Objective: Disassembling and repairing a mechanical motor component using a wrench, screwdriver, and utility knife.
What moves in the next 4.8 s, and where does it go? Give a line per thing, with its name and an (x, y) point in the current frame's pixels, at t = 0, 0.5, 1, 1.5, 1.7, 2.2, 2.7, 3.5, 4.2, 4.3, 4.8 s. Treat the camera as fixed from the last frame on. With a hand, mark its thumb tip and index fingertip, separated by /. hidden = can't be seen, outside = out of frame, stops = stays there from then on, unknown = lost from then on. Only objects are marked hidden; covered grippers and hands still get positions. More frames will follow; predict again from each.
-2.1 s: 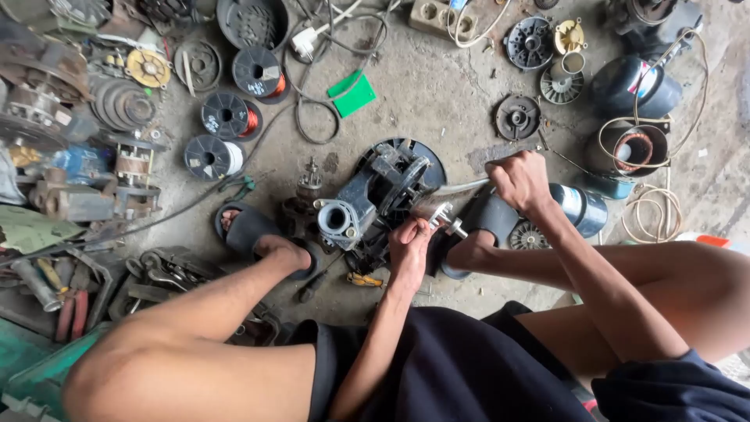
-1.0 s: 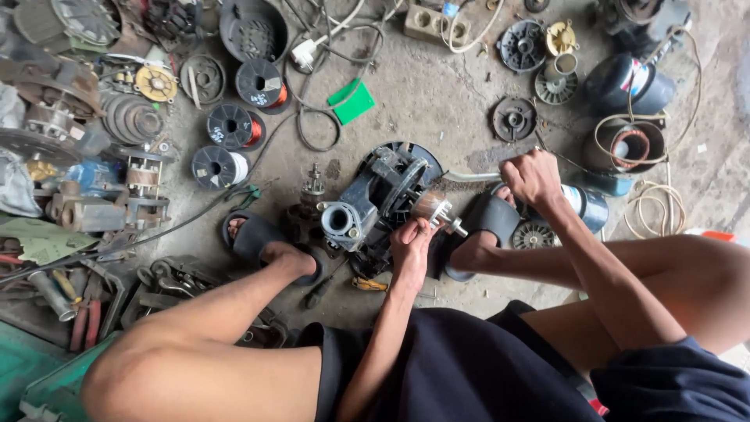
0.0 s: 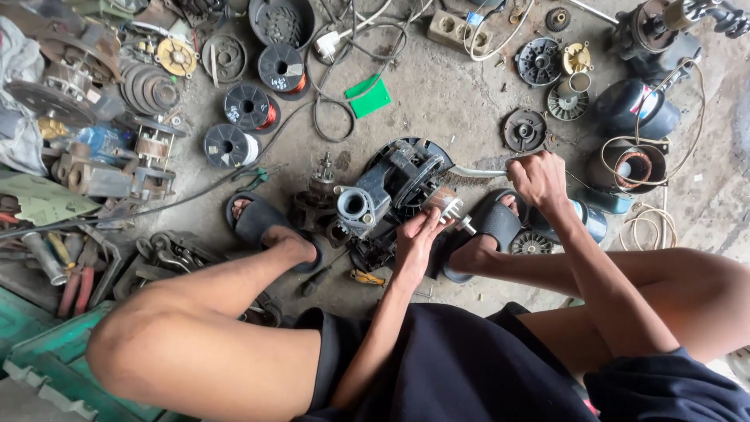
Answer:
wire brush with yellow handle: (478, 173) (483, 174) (483, 179) (480, 177) (466, 197) (476, 168) (468, 179) (462, 197) (504, 149) (497, 155) (482, 175)
left hand: (438, 212)/(444, 217) (444, 214)/(442, 214) (436, 213)/(439, 217) (440, 212)/(443, 217) (439, 215)/(439, 212) (433, 215)/(430, 211) (438, 216)/(434, 215) (436, 217)/(436, 218) (430, 214)/(434, 215) stops
right hand: (512, 162)/(519, 183) (517, 160)/(532, 179) (516, 164)/(528, 184) (511, 161)/(528, 178) (495, 171)/(520, 187) (509, 155)/(525, 175) (501, 168)/(514, 188) (491, 175)/(511, 193) (535, 147)/(545, 182) (532, 150)/(542, 190) (514, 169)/(526, 192)

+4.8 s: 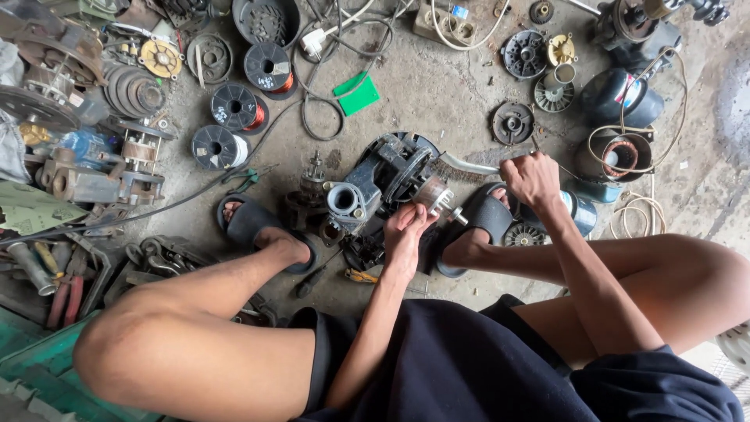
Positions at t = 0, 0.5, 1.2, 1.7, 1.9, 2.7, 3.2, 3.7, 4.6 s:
wire brush with yellow handle: (472, 169) (461, 182) (461, 165) (455, 178) (458, 173) (467, 164) (459, 175) (453, 180) (469, 166)
right hand: (503, 162)/(516, 184) (488, 165)/(502, 189) (493, 159)/(508, 180) (482, 161)/(496, 186) (489, 162)/(502, 182) (500, 157)/(509, 177) (489, 162)/(502, 181) (485, 164)/(502, 184) (500, 157)/(509, 178)

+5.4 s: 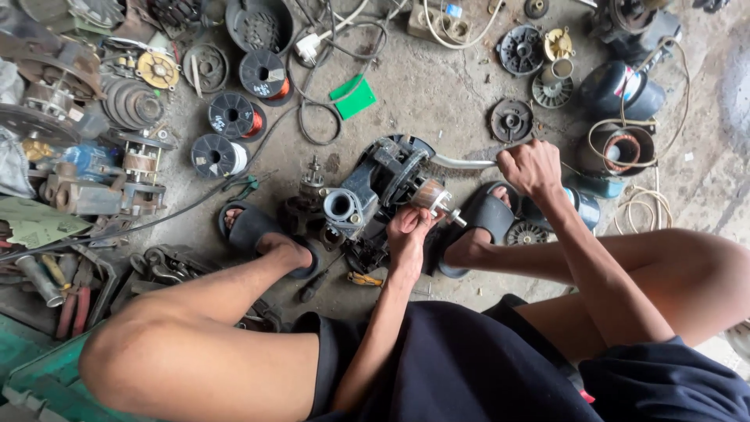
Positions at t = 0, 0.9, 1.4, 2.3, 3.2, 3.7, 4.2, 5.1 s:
wire brush with yellow handle: (466, 164) (466, 162) (473, 173) (466, 164) (447, 186) (455, 166) (448, 177) (459, 172)
left hand: (430, 207)/(428, 206) (427, 212)/(427, 194) (426, 205)/(433, 201) (427, 203)/(428, 213) (426, 199)/(429, 189) (427, 198)/(432, 201) stops
right hand: (502, 154)/(517, 175) (500, 149)/(507, 170) (511, 143)/(532, 159) (501, 141)/(517, 154) (481, 154)/(505, 163) (496, 140)/(518, 152) (485, 151)/(506, 164) (491, 156)/(504, 172)

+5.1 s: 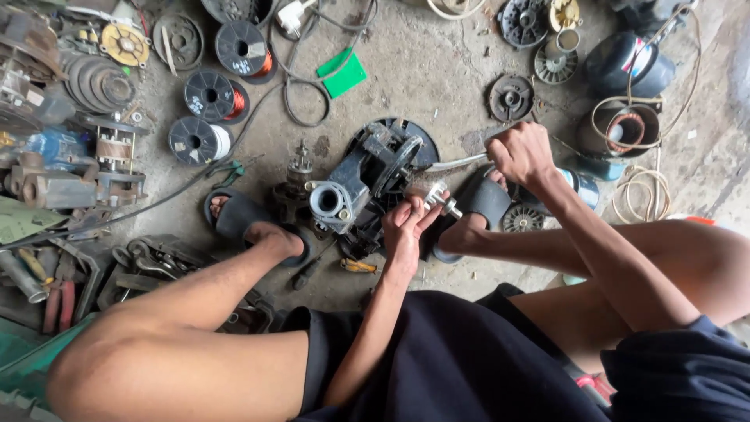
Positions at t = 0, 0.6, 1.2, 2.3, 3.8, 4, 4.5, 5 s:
wire brush with yellow handle: (457, 163) (457, 156) (465, 149) (463, 151) (449, 168) (468, 149) (458, 149) (451, 164)
left hand: (426, 194)/(430, 203) (423, 196)/(430, 202) (415, 192)/(426, 188) (417, 196)/(423, 202) (416, 195)/(420, 200) (415, 191)/(422, 196) (419, 190)/(422, 191) (418, 189)/(424, 189)
right hand: (492, 145)/(506, 163) (496, 137)/(513, 154) (512, 132)/(526, 151) (498, 137)/(510, 156) (486, 145)/(501, 165) (506, 136)/(518, 157) (494, 136)/(508, 156) (488, 145)/(503, 165)

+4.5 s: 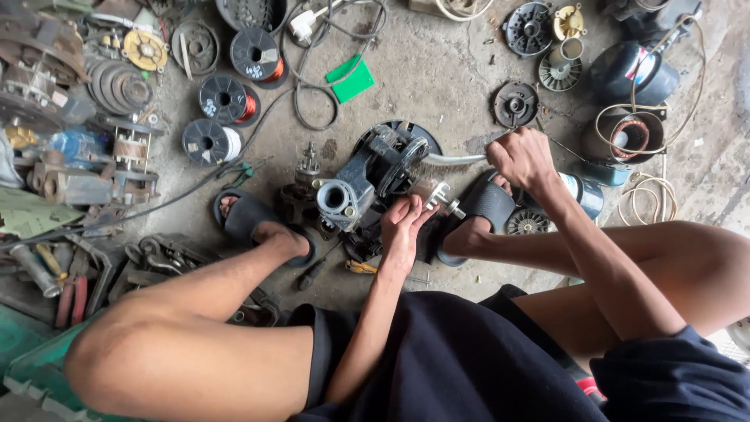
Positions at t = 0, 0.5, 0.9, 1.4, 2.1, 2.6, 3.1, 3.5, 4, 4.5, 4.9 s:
wire brush with yellow handle: (457, 159) (450, 174) (455, 168) (454, 178) (507, 145) (523, 148) (461, 176) (471, 157) (455, 166) (462, 167) (449, 193)
water pump assembly with exposed rotor: (386, 181) (384, 186) (384, 185) (386, 188) (389, 194) (389, 194) (379, 198) (380, 195) stops
left hand: (419, 198)/(422, 198) (418, 196)/(424, 196) (419, 196)/(427, 193) (419, 199)/(429, 197) (424, 194)/(431, 194) (433, 196)/(435, 197) (440, 205)/(451, 197) (432, 208)/(443, 197) (426, 211)/(431, 210) (432, 206)/(438, 200) (434, 207)/(439, 201)
right hand: (490, 146)/(505, 165) (485, 155)/(500, 174) (484, 157)/(497, 176) (487, 164)/(503, 182) (523, 194)/(530, 214) (524, 213)/(509, 219) (486, 169)/(524, 172) (503, 118)/(535, 129) (496, 134)/(523, 149) (497, 131)/(522, 146) (474, 152)/(501, 160)

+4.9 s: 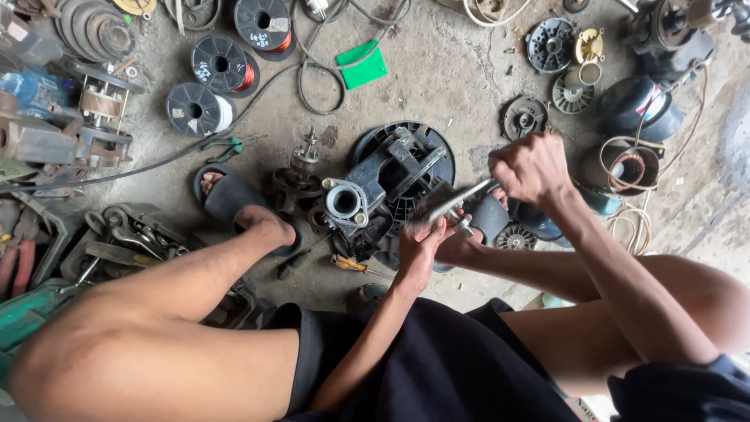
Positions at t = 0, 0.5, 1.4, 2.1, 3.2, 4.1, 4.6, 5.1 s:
wire brush with yellow handle: (457, 200) (455, 196) (445, 204) (468, 162) (450, 192) (454, 189) (457, 183) (467, 157)
right hand: (492, 162)/(518, 175) (490, 158)/(514, 171) (480, 160)/(501, 180) (507, 139)/(530, 157) (493, 159)/(510, 177) (491, 163)/(506, 175) (502, 162)/(517, 175) (513, 146)/(521, 155)

